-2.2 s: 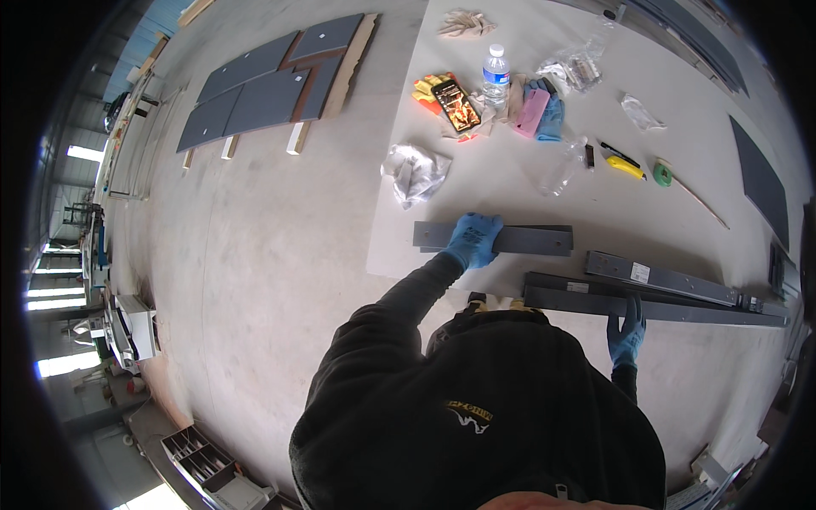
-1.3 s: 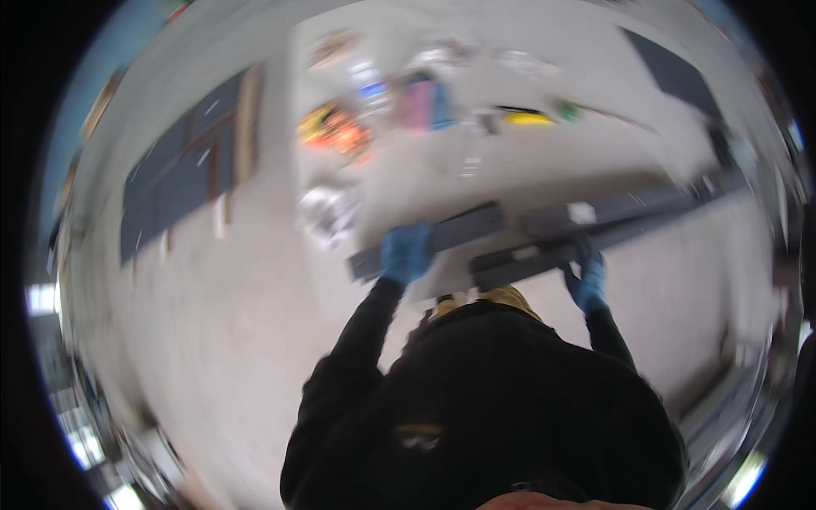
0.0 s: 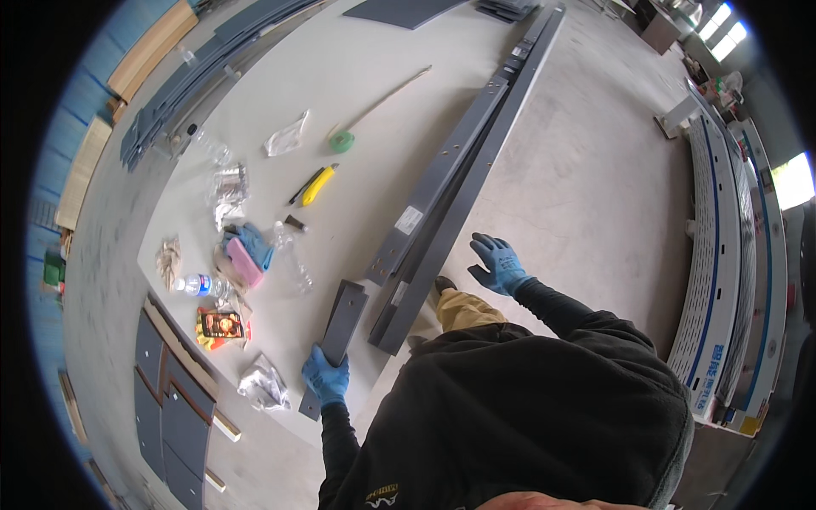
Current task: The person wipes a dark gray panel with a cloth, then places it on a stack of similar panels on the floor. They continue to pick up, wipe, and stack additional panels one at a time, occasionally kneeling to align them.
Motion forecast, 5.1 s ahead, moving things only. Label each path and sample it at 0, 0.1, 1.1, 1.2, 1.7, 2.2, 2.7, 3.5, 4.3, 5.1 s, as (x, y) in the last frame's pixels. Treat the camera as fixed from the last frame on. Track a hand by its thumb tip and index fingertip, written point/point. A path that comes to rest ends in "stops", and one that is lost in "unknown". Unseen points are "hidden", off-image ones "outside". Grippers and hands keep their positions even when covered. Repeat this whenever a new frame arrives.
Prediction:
medium-length gray strip: (533, 31) (533, 31) (533, 31) (533, 31) (533, 31) (528, 18) (523, 14) (524, 17) (532, 35) (532, 35)
left hand: (345, 355)/(320, 344) (348, 356)/(325, 346) (565, 137)/(540, 99) (550, 129)/(523, 96) (531, 64)/(521, 47) (516, 45)/(500, 32) (508, 37)/(494, 29) (512, 44)/(501, 34) (550, 54)/(536, 39) (525, 186)/(505, 179)
right hand: (475, 268)/(476, 242) (475, 267)/(474, 242) (554, 87)/(517, 90) (567, 71)/(532, 64) (584, 84)/(567, 81) (592, 80)/(581, 80) (586, 80)/(577, 82) (573, 73)/(564, 76) (570, 63)/(560, 69) (489, 130)/(471, 116)

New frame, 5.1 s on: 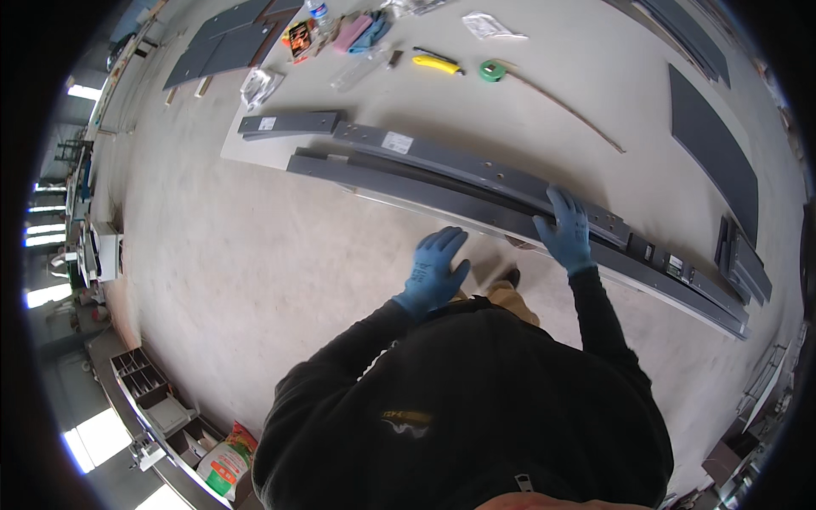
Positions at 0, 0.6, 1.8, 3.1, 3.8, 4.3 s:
pair of short gray strips: (288, 124) (288, 124) (296, 125) (259, 29) outside outside
left hand: (467, 263)/(467, 236) (408, 245)/(401, 224) (225, 205)/(224, 196) (199, 93)/(204, 90) (230, 70)/(229, 74) (277, 7)/(276, 11)
right hand: (542, 217)/(552, 190) (520, 200)/(519, 159) (320, 131)/(311, 104) (255, 46)/(276, 27) (346, 2)/outside outside

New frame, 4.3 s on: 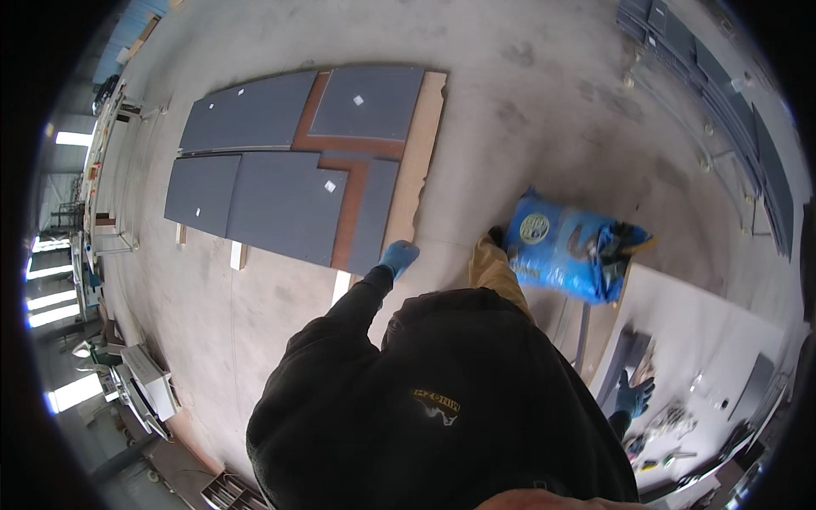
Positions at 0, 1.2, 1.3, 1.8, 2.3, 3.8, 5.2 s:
left hand: (415, 251)/(411, 255) (597, 4)/(608, 22) (595, 0)/(602, 17) outside outside outside/(616, 5) outside
right hand: (624, 373)/(654, 376) (625, 45)/(621, 57) (632, 46)/(632, 61) (644, 21)/(659, 33) (650, 25)/(669, 36) (670, 37)/(666, 44) outside

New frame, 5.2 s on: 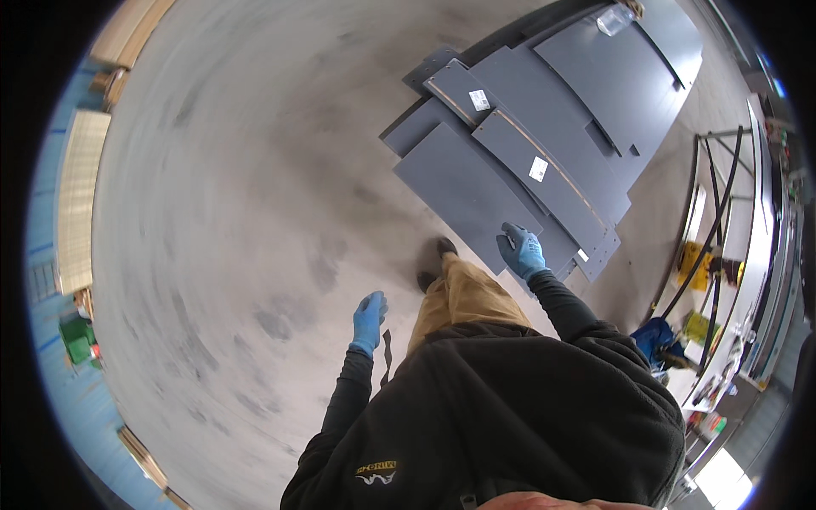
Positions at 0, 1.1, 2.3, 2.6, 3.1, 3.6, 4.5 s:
long narrow gray panel: (430, 70) (430, 70) (439, 60) (430, 59) (430, 56) (451, 57) (451, 57)
small gray panel with groove and label: hidden hidden (435, 101) (439, 101) (429, 101) (387, 61) (509, 77)
left hand: (378, 294)/(381, 293) (345, 120)/(344, 125) (412, 42)/(409, 54) (400, 38)/(397, 50) (400, 35)/(400, 42) (472, 54)/(467, 59) (479, 70)/(469, 72)
right hand: (503, 237)/(506, 227) (409, 157)/(411, 159) (365, 106)/(363, 113) (423, 111)/(422, 112) (404, 114)/(406, 114) (370, 88)/(372, 88) (489, 102)/(489, 100)

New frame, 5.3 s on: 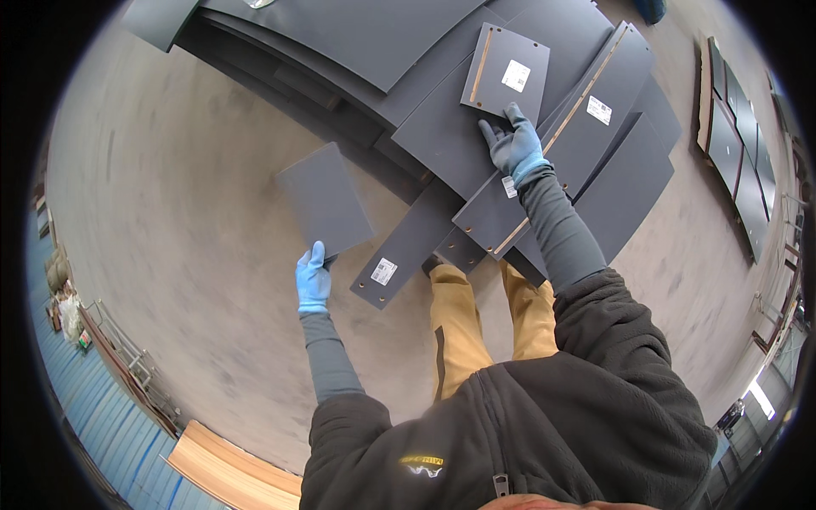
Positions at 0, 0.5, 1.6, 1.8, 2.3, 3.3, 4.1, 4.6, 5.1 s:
long narrow gray panel: (421, 229) (421, 229) (422, 229) (409, 250) (383, 288) (377, 314) (610, 200) (628, 171) (625, 169)
small gray panel with groove and label: (506, 74) (533, 43) stops
small plain gray panel: (326, 204) (496, 87) stops
left hand: (319, 239)/(332, 236) (463, 109)/(460, 121) (349, 290)/(345, 300) (334, 312)/(331, 319) (314, 344)/(313, 350) (349, 345)/(353, 346) (559, 244)/(537, 241) (560, 221)/(534, 232) (568, 219)/(540, 223)
right hand: (511, 107)/(502, 106) (505, 176)/(490, 180) (463, 282)/(462, 287) (452, 272)/(450, 281) (409, 268)/(402, 268) (379, 343)/(381, 335) (628, 162)/(629, 169) (651, 171)/(646, 170) (628, 193)/(629, 200)

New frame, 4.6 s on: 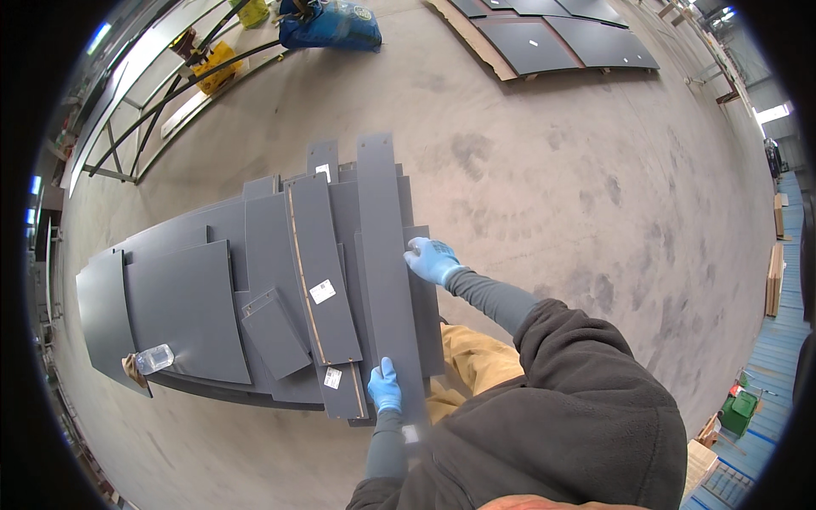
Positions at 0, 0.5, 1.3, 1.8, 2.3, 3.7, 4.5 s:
long narrow gray panel: (388, 287) (389, 283) (390, 311) (393, 302) (387, 295) stops
left hand: (388, 358)/(388, 372) (386, 358)/(381, 367) (376, 393)/(368, 386) (358, 390)/(330, 389) (357, 331)/(312, 327) (359, 329)/(301, 321) (419, 394)/(375, 388)
right hand: (408, 256)/(413, 249) (411, 290)/(436, 273) (412, 282)/(433, 264) (405, 281)/(424, 265) (403, 287)/(423, 268) (423, 291)/(436, 269) (428, 313)/(439, 294)

